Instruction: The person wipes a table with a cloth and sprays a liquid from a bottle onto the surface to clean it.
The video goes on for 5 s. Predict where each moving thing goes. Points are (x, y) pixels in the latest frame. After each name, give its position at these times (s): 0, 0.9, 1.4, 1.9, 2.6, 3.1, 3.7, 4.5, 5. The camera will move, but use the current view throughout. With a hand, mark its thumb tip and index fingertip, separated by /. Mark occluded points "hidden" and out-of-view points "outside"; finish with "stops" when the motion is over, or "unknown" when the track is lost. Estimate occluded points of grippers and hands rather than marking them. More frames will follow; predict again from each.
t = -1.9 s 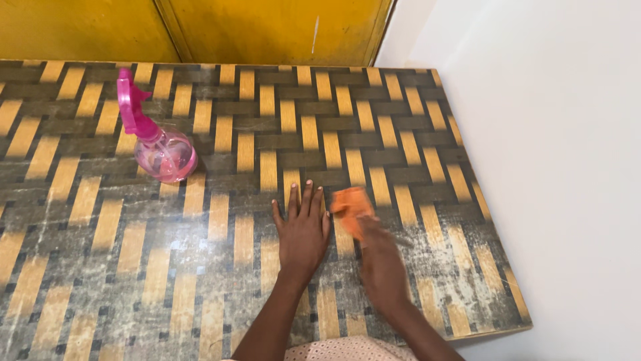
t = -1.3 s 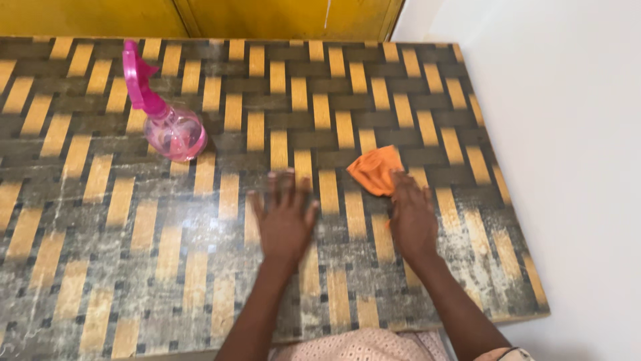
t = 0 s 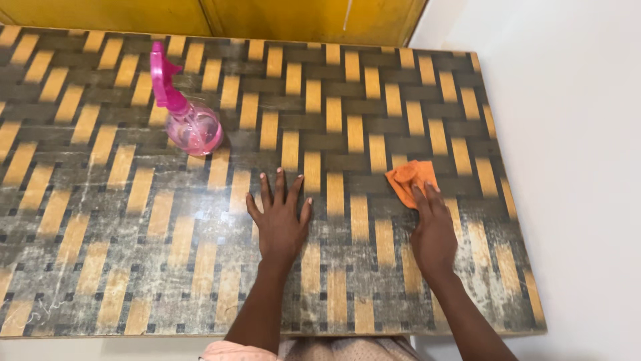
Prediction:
orange cloth: (412, 183) (411, 155) (386, 126) (375, 85) (370, 75) (477, 91) (410, 75) (400, 74) (404, 69)
left hand: (307, 199)/(295, 175) (302, 190)/(287, 164) (324, 144)/(310, 124) (355, 87)/(337, 67) (357, 88)/(340, 66) (357, 90)/(341, 67) (358, 91)/(343, 67) (358, 89)/(345, 66) (360, 90)/(350, 66)
right hand: (425, 217)/(417, 185) (413, 177)/(415, 154) (404, 149)/(399, 128) (390, 108)/(382, 91) (384, 95)/(376, 77) (472, 109)/(475, 100) (424, 98)/(418, 77) (414, 97)/(407, 76) (408, 98)/(402, 75)

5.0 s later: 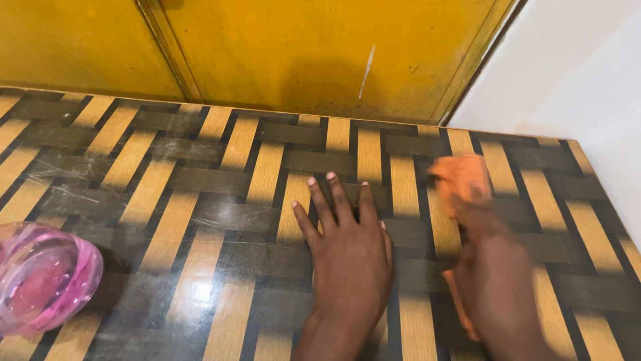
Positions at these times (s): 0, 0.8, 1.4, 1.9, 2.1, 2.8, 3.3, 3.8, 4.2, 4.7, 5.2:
orange cloth: (461, 187) (298, 201) (386, 185) (489, 220) (447, 196) (475, 197) (409, 199) (387, 209) (500, 194) (385, 207) (460, 189)
left hand: (380, 225)/(360, 179) (299, 193)/(255, 144) (395, 206)/(364, 172) (354, 205)/(328, 163) (357, 205)/(328, 161) (364, 217)/(336, 174) (364, 217)/(335, 171) (365, 217)/(336, 174) (368, 217)/(341, 174) stops
right hand: (474, 242)/(457, 197) (432, 225)/(419, 204) (380, 246)/(385, 195) (498, 227)/(506, 201) (455, 227)/(448, 197) (497, 239)/(483, 207) (447, 242)/(421, 204) (428, 245)/(394, 219) (535, 226)/(512, 196) (430, 237)/(398, 221) (491, 227)/(473, 195)

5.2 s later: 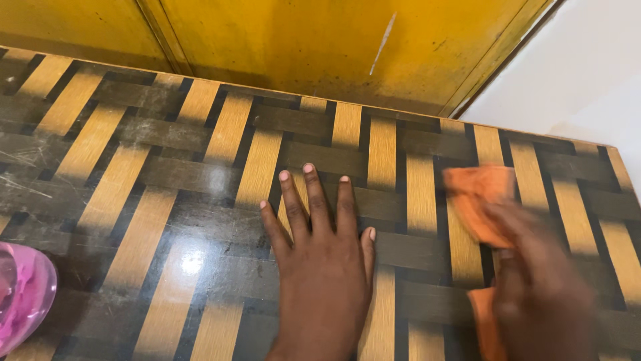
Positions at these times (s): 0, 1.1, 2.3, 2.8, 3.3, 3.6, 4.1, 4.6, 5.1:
orange cloth: (481, 206) (514, 223) (376, 229) (466, 217) (469, 213) (512, 210) (441, 217) (399, 214) (484, 220)
left hand: (370, 228)/(342, 173) (365, 235)/(336, 178) (364, 240)/(334, 181) (372, 243)/(341, 193) (372, 247)/(340, 196) (375, 246)/(342, 196) (383, 248)/(352, 194) (385, 245)/(355, 193) (377, 248)/(350, 190)
right hand: (512, 255)/(496, 215) (548, 268)/(540, 215) (414, 279)/(390, 230) (476, 259)/(481, 213) (506, 261)/(489, 215) (506, 257)/(508, 213) (483, 272)/(467, 219) (437, 281)/(413, 235) (507, 269)/(492, 222)

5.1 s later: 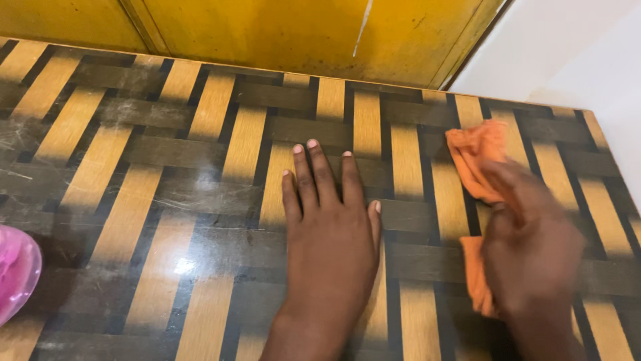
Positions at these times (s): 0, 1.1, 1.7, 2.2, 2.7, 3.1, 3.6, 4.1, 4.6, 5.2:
orange cloth: (477, 166) (492, 161) (398, 180) (422, 154) (525, 165) (377, 165) (431, 156) (487, 152) (422, 170) (384, 170)
left hand: (374, 201)/(344, 146) (373, 205)/(341, 157) (365, 190)/(318, 142) (382, 196)/(349, 147) (379, 189)/(335, 147) (370, 198)/(329, 148) (359, 199)/(320, 152) (362, 195)/(324, 150) (365, 199)/(329, 153) (372, 196)/(335, 144)
right hand: (502, 211)/(485, 166) (534, 210)/(511, 164) (447, 226)/(417, 182) (444, 222)/(424, 168) (546, 208)/(541, 158) (432, 231)/(390, 189) (465, 219)/(438, 178) (523, 195)/(500, 149) (469, 209)/(445, 166) (437, 229)/(401, 185)

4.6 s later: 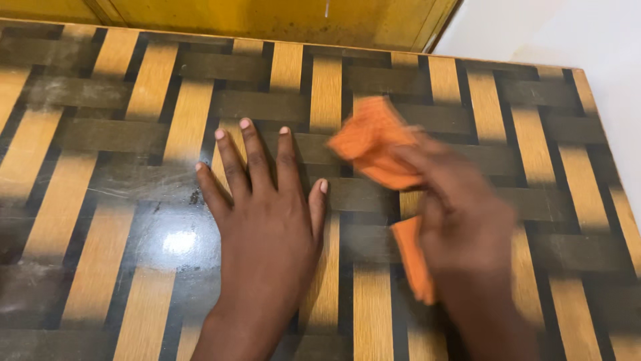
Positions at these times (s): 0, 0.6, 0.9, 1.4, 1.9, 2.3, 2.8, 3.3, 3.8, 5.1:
orange cloth: (379, 150) (335, 152) (479, 137) (310, 151) (405, 144) (483, 121) (482, 137) (504, 142) (557, 129) (528, 120)
left hand: (319, 183)/(279, 132) (324, 181)/(281, 123) (289, 160)/(226, 110) (296, 179)/(236, 126) (325, 196)/(285, 141) (352, 202)/(316, 143) (351, 184)/(320, 130) (462, 167)/(425, 112) (461, 171)/(422, 114) (445, 172)/(402, 115)
right hand: (430, 193)/(401, 146) (394, 216)/(351, 170) (516, 186)/(492, 134) (381, 195)/(335, 160) (455, 196)/(421, 156) (516, 183)/(492, 127) (516, 188)/(504, 128) (537, 190)/(517, 132) (552, 190)/(555, 130) (545, 184)/(525, 131)

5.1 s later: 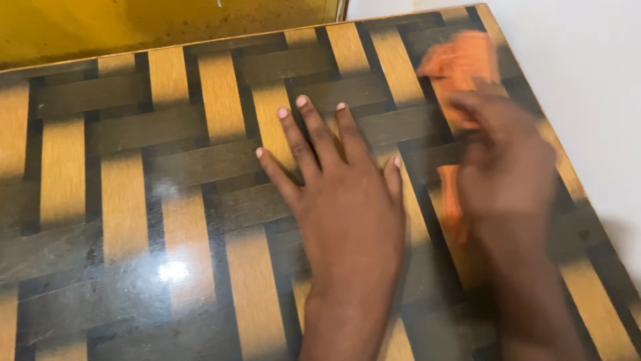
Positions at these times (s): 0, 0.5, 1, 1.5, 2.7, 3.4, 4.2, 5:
orange cloth: (459, 85) (434, 98) (371, 90) (430, 92) (271, 116) (212, 114) (112, 164) (142, 150)
left hand: (392, 157)/(334, 108) (392, 154)/(341, 105) (386, 153)/(343, 99) (309, 136)/(247, 102) (137, 206)/(69, 160) (161, 201)/(92, 156) (165, 192)/(94, 150) (151, 201)/(78, 161)
right hand: (490, 146)/(459, 98) (480, 141)/(458, 83) (419, 151)/(378, 98) (453, 158)/(431, 99) (322, 163)/(274, 115) (282, 179)/(221, 142) (215, 222)/(125, 193) (238, 195)/(159, 154)

